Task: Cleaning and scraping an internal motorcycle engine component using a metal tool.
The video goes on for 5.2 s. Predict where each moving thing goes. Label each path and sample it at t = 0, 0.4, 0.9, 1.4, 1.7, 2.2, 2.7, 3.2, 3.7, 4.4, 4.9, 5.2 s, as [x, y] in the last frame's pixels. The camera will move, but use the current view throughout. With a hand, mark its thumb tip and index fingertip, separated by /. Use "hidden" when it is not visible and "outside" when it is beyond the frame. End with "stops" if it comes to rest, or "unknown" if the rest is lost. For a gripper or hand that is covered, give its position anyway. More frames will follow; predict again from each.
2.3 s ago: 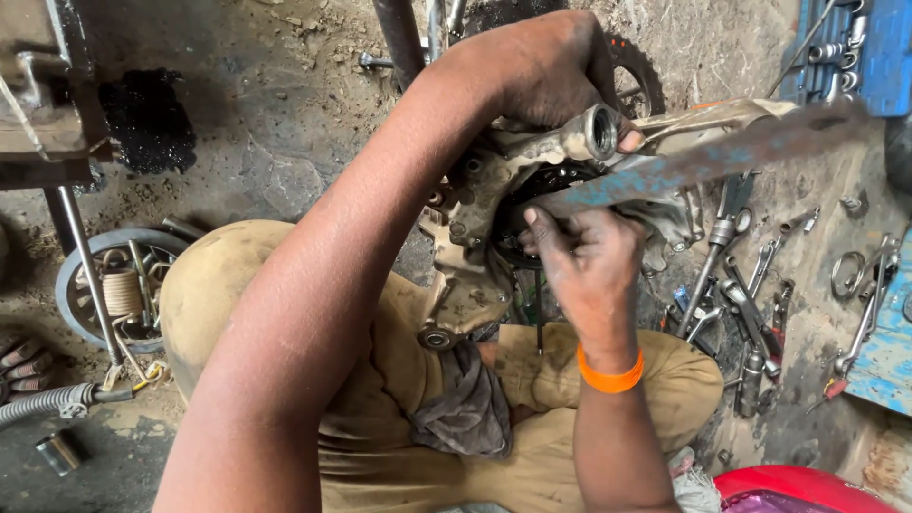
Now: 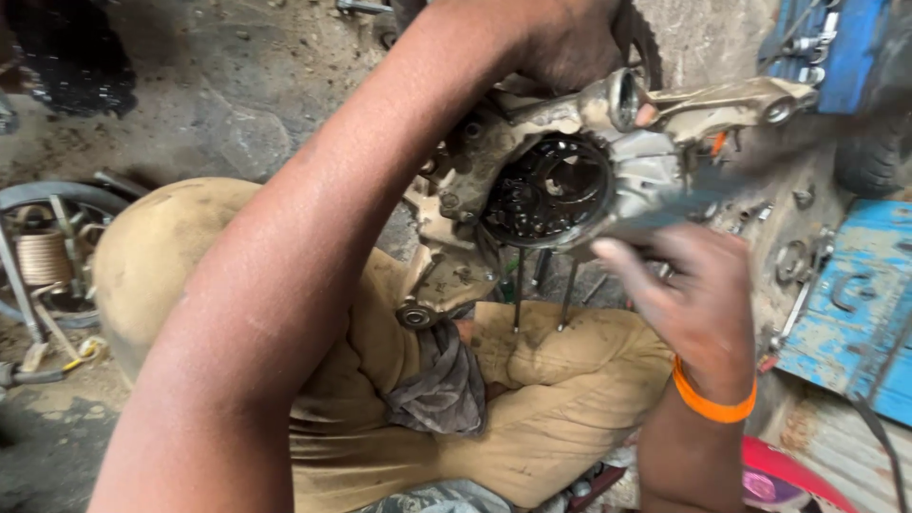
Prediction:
flat metal scraper blade with blue paint: [741, 174] [566, 255] [424, 321] [424, 321] [424, 321] [424, 321] [424, 321] [437, 310] [530, 381] [489, 301] [482, 258] [482, 257]
metal engine crankcase half: [553, 192] [527, 193] [532, 186] [538, 179] [542, 179] [545, 178] [549, 176] [554, 174] [518, 184] [501, 166] stops
left hand: [480, 56]/[468, 37] [397, 70]/[386, 51] unknown
right hand: [594, 252]/[597, 239] [518, 334]/[518, 323] [488, 274]/[493, 255] [498, 261]/[496, 246] [499, 263]/[501, 246] [498, 271]/[504, 252] [500, 276]/[510, 251] [467, 308]/[462, 283] [510, 345]/[507, 291] [501, 224]/[497, 192] [497, 203]/[488, 184] [498, 205]/[491, 185]

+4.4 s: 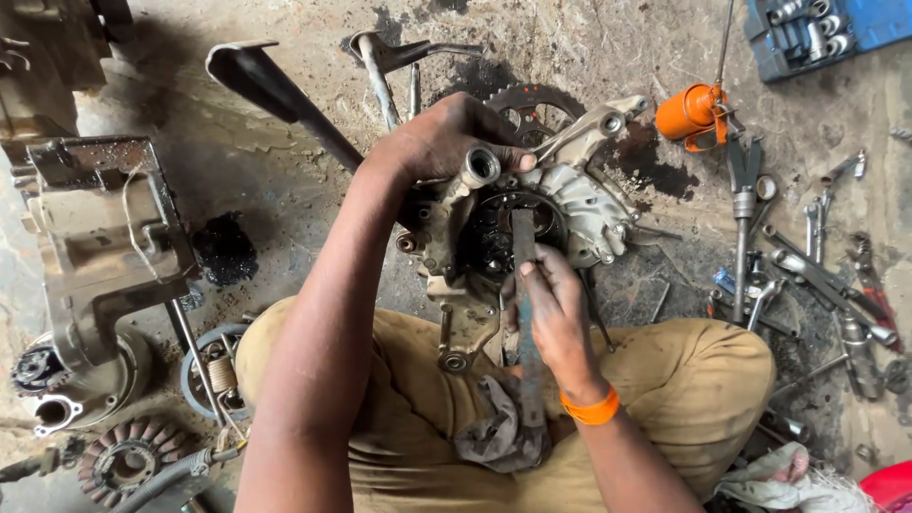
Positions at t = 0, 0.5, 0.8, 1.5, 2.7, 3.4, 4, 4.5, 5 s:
flat metal scraper blade with blue paint: [529, 331] [514, 300] [515, 298] [562, 300] [575, 282] [576, 223] [527, 167] [486, 224] [452, 252]
left hand: [528, 164]/[515, 153] [535, 165]/[517, 158] [535, 168]/[519, 158] [532, 164]/[517, 154] [529, 166]/[512, 146] [530, 165]/[507, 142] [520, 150]/[511, 129] [531, 117]/[516, 124] [546, 266]/[557, 238]
right hand: [528, 270]/[518, 247] [522, 255]/[512, 244] [524, 256]/[514, 243] [539, 277]/[538, 255] [521, 280]/[509, 260] [528, 260]/[510, 248] [505, 191]/[522, 237] [502, 317]/[515, 292] [460, 323]/[460, 302]

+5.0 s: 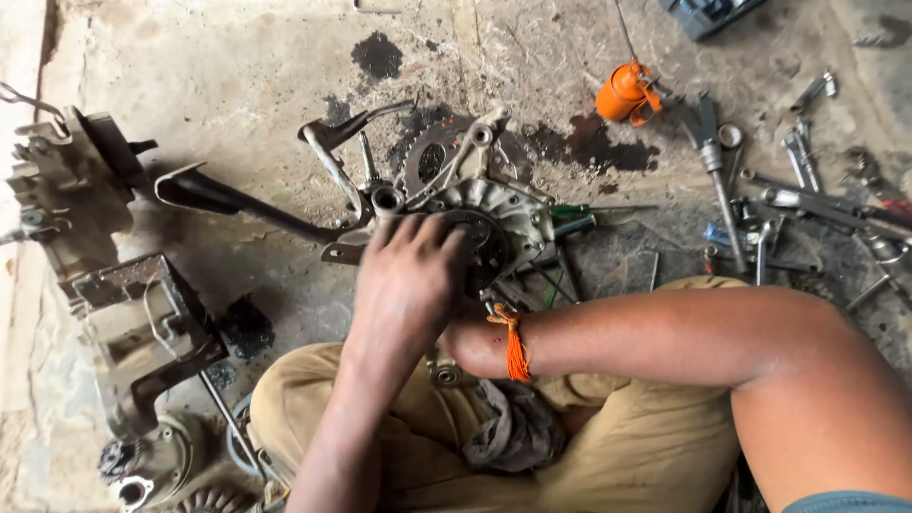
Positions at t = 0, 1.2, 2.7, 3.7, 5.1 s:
flat metal scraper blade with blue paint: [399, 262] [378, 253] [378, 272] [374, 272] [467, 334]
metal engine crankcase half: [470, 235] [470, 235] [451, 231] [454, 225] [445, 236]
left hand: [450, 255]/[454, 229] [424, 264]/[426, 264] [459, 266]/[443, 263] [437, 262]/[433, 260] [495, 246]/[481, 240]
right hand: [448, 326]/[447, 307] [534, 287]/[532, 274] [550, 191]/[527, 179] [554, 192]/[533, 179] [497, 357]/[483, 333]

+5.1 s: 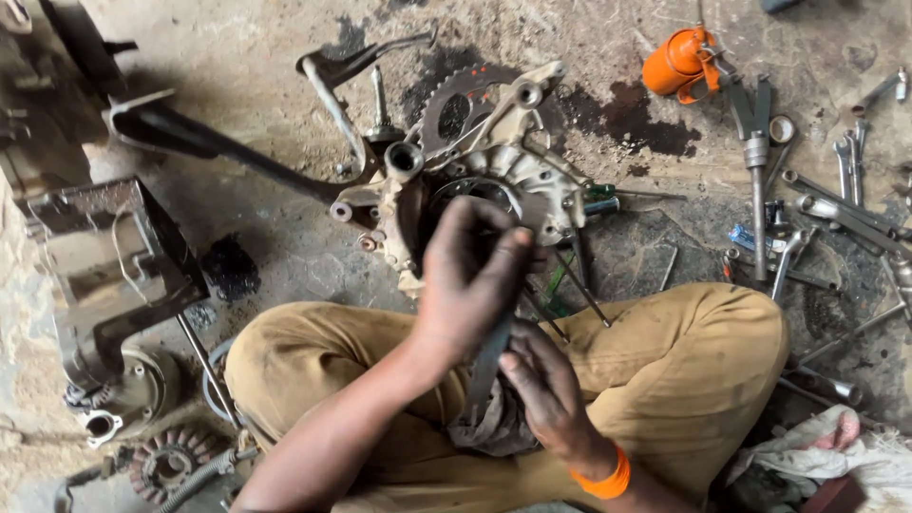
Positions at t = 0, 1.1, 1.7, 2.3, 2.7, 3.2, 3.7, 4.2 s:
flat metal scraper blade with blue paint: [493, 342] [535, 271] [541, 248] [554, 241] [587, 329] [557, 337] stops
left hand: [524, 238]/[508, 229] [519, 274]/[504, 275] [527, 277]/[509, 267] [523, 311]/[529, 283] [468, 251]/[465, 250] [478, 226]/[460, 220] [484, 230]/[471, 221] [497, 215]/[483, 210]
right hand: [510, 352]/[497, 325] [567, 294]/[563, 262] [585, 265]/[584, 247] [598, 257]/[598, 234] [618, 338]/[619, 318] [510, 353]/[503, 345] [512, 328]/[516, 319] [488, 318]/[481, 308]

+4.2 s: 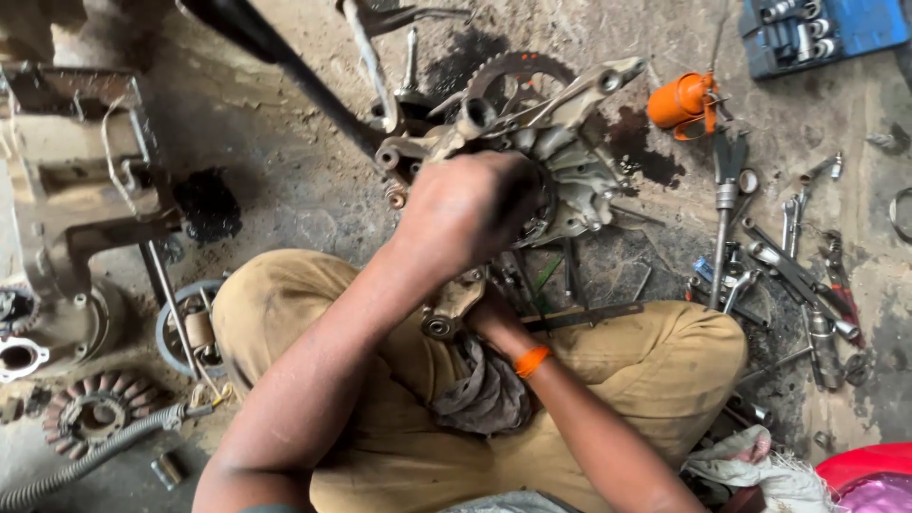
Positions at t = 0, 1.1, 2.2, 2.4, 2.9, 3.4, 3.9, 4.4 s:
thin dark ring gasket: hidden [620, 218] [646, 225] [644, 228] [654, 231] [637, 226] [623, 223] [621, 228]
left hand: [538, 192]/[521, 185] [561, 211]/[555, 213] [576, 220]/[564, 238] [576, 220]/[563, 247] [580, 223]/[574, 235] [573, 218]/[563, 211] [570, 213]/[562, 221] [573, 239]/[563, 226]
right hand: [455, 300]/[448, 290] [639, 271]/[669, 258] [590, 267]/[584, 251] [586, 270]/[579, 254] [593, 268]/[583, 256] [604, 271]/[589, 266] [602, 272]/[587, 264] [675, 253]/[671, 245]

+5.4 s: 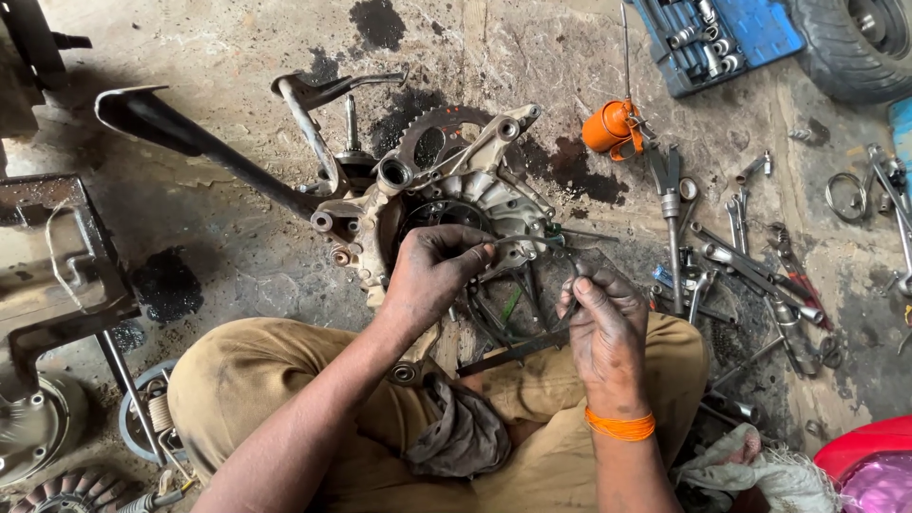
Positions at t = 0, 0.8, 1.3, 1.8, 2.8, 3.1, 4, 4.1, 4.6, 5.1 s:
flat metal scraper blade with blue paint: [527, 348] [527, 348] [527, 348] [527, 348] [527, 348] [527, 348] [527, 348] [527, 348] [527, 348] [488, 360]
thin dark ring gasket: [524, 289] [520, 288] [516, 309] [482, 321] [477, 312] [474, 299] [450, 263] [407, 269] outside hidden
left hand: [487, 252]/[492, 247] [490, 251]/[490, 247] [499, 287]/[500, 282] [503, 267]/[498, 251] [492, 254]/[484, 237] [475, 234]/[465, 219] [459, 219]/[451, 206] [461, 219]/[451, 204] outside outside
right hand: [584, 282]/[585, 272] [581, 282]/[577, 280] [571, 274]/[564, 266] [533, 294]/[525, 282] [538, 307]/[533, 299] [527, 313]/[521, 310] [565, 271]/[593, 232] [566, 266]/[582, 239] [551, 280]/[558, 297] [549, 332]/[539, 306]

